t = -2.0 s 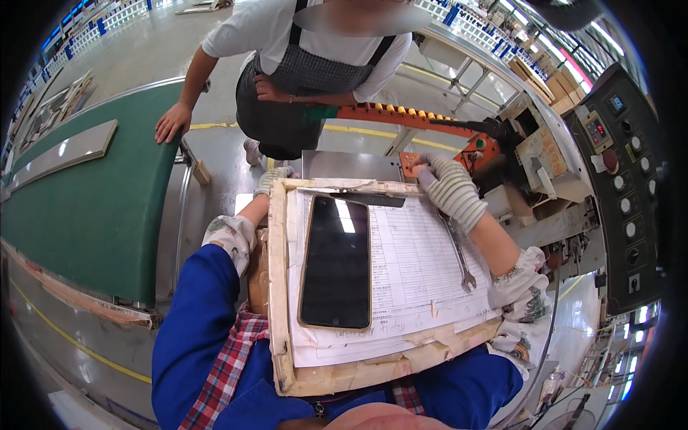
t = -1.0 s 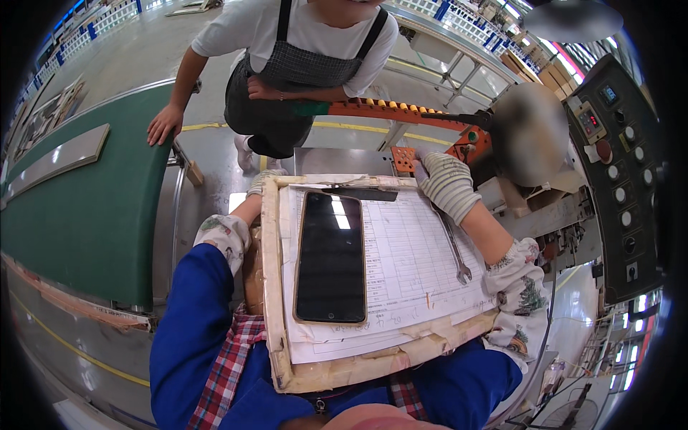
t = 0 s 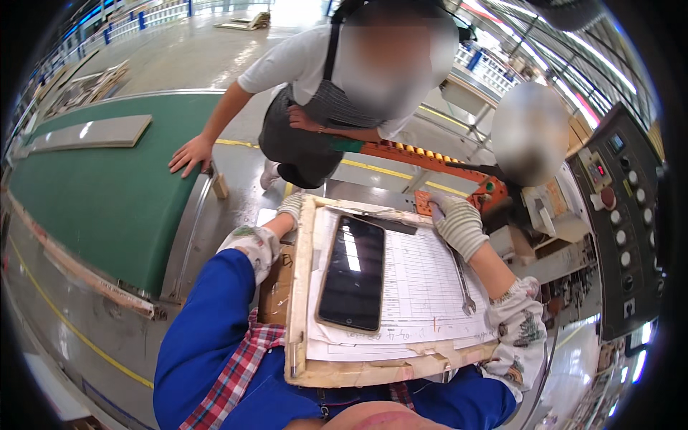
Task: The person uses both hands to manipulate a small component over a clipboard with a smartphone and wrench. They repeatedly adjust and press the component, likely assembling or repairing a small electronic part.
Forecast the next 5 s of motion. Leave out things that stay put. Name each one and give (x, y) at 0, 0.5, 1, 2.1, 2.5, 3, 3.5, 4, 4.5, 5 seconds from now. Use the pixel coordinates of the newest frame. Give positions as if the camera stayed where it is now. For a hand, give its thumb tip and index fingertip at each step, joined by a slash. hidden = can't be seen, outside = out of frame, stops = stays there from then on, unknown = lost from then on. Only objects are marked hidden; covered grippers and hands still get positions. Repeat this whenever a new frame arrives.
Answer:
left hand: (313, 204)/(309, 203) (314, 211)/(310, 210) (310, 209)/(307, 209) (317, 210)/(313, 208) (323, 212)/(318, 209) (298, 197)/(296, 193) (293, 206)/(290, 205) (306, 208)/(302, 209) (321, 172)/(318, 180) (429, 226)/(425, 211)
right hand: (436, 206)/(434, 201) (442, 207)/(443, 204) (442, 206)/(438, 205) (446, 206)/(446, 201) (453, 208)/(450, 206) (443, 215)/(445, 208) (438, 205)/(437, 201) (441, 207)/(443, 201) (447, 209)/(448, 205) (445, 206)/(445, 193)

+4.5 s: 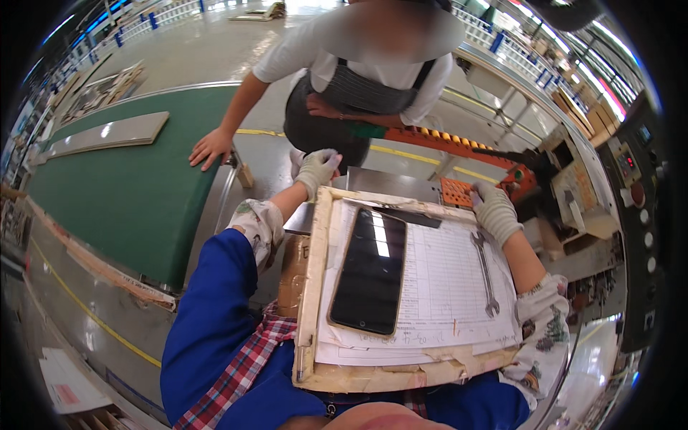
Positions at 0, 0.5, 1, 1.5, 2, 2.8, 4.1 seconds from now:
small grey strip with brown tip: hidden hidden hidden hidden hidden (472, 172) (457, 203)
left hand: (343, 157)/(341, 165) (457, 215)/(452, 198) (445, 192)/(436, 182) (443, 212)/(436, 199) (437, 214)/(434, 200) (440, 180)/(434, 186) (435, 180)/(424, 181)
right hand: (476, 194)/(477, 190) (474, 191)/(474, 177) (478, 197)/(475, 182) (480, 194)/(476, 182) (478, 192)/(475, 180) (477, 188)/(475, 174) (450, 206)/(452, 203)

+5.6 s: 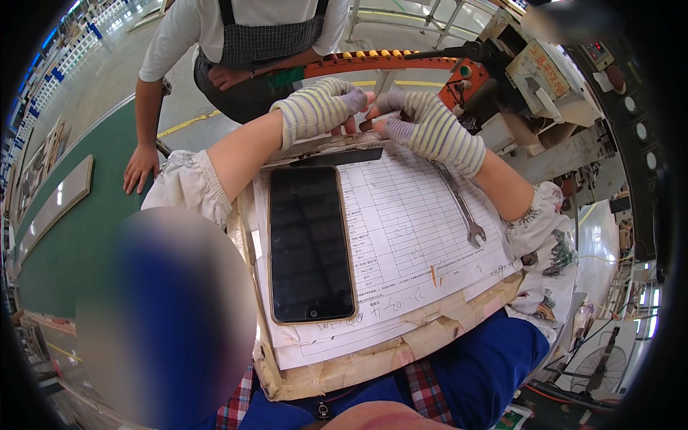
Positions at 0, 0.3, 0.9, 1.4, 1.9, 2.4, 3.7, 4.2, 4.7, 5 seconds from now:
small grey strip with brown tip: (376, 121) (368, 128) (392, 116) (371, 128) (382, 117) (395, 121) (371, 133) (373, 124) (362, 129) (369, 127)
right hand: (380, 125)/(372, 115) (375, 136)/(364, 123) (393, 120)/(386, 116) (378, 133)/(369, 123) (387, 123)/(381, 117) (388, 128)/(385, 117) (379, 134)/(373, 123) stops

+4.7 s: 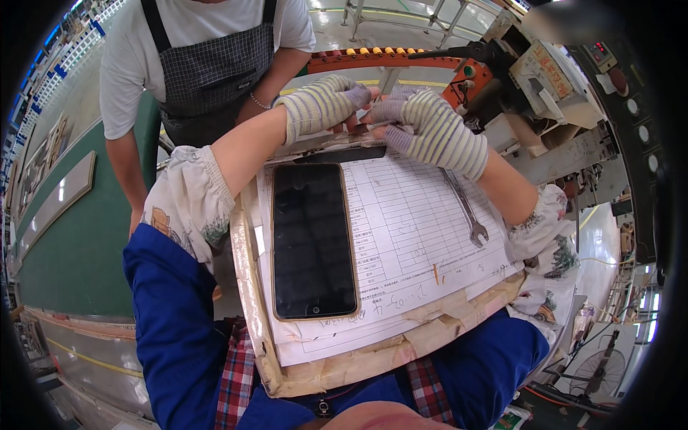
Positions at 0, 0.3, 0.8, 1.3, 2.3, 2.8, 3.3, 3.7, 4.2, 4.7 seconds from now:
small grey strip with brown tip: (370, 127) (377, 124) (386, 121) (372, 129) (386, 120) (389, 92) (386, 91) (385, 95) (381, 97) (375, 110)
left hand: (382, 99)/(366, 113) (382, 102)/(366, 113) (381, 102)/(365, 113) (380, 102)/(364, 113) (370, 92)/(375, 106) (376, 101)/(382, 90) (378, 94)/(382, 79) (386, 97)/(388, 86) (387, 91)/(385, 81) (387, 88)/(387, 94)
right hand: (388, 127)/(380, 116) (386, 129)/(381, 115) (388, 130)/(383, 116) (384, 133)/(377, 118) (377, 127)/(366, 111) (385, 99)/(378, 79) (389, 98)/(384, 87) (386, 96)/(375, 79) (383, 101)/(368, 94) (393, 115)/(381, 108)

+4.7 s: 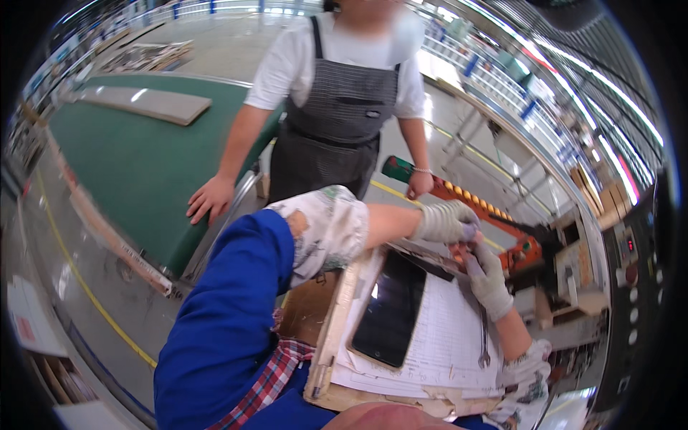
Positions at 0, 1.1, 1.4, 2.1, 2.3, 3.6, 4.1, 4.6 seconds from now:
left hand: (480, 239)/(476, 242) (481, 245)/(473, 246) (467, 251)/(467, 253) (472, 227)/(465, 240) (473, 232)/(467, 240) (465, 240)/(470, 233) (473, 228)/(470, 235) (486, 243)/(483, 240)
right hand: (471, 257)/(464, 248) (469, 256)/(474, 245) (469, 253)/(471, 245) (478, 248)/(470, 238) (478, 249)/(472, 239) (463, 251)/(474, 250) stops

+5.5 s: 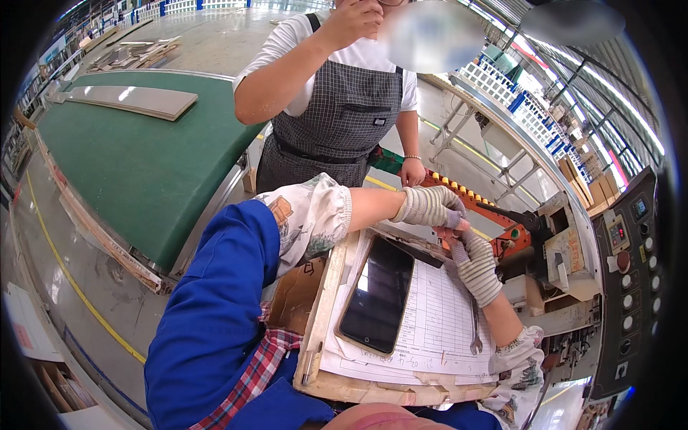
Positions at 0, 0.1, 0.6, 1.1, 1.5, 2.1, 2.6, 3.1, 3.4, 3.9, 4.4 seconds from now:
small grey strip with brown tip: (453, 232) (453, 233) (458, 245) (456, 234) (454, 228) (470, 219) (456, 233) (447, 238) (441, 244) (447, 242) (440, 230)
left hand: (467, 227)/(457, 230) (467, 227)/(458, 230) (466, 246)/(458, 236) (470, 234)/(452, 235) (461, 220)/(451, 234) (460, 206)/(450, 225) (446, 224)/(445, 228) (437, 228)/(443, 224) (441, 225)/(444, 224) (445, 216)/(451, 221) (427, 233)/(435, 230)
right hand: (455, 241)/(452, 230) (454, 241)/(452, 229) (452, 240)/(458, 221) (459, 236)/(459, 220) (457, 235)/(457, 227) (475, 227)/(481, 217) (467, 227)/(462, 224) (458, 233)/(454, 229) (451, 236)/(449, 229) (451, 232)/(450, 230) (447, 233)/(447, 242)

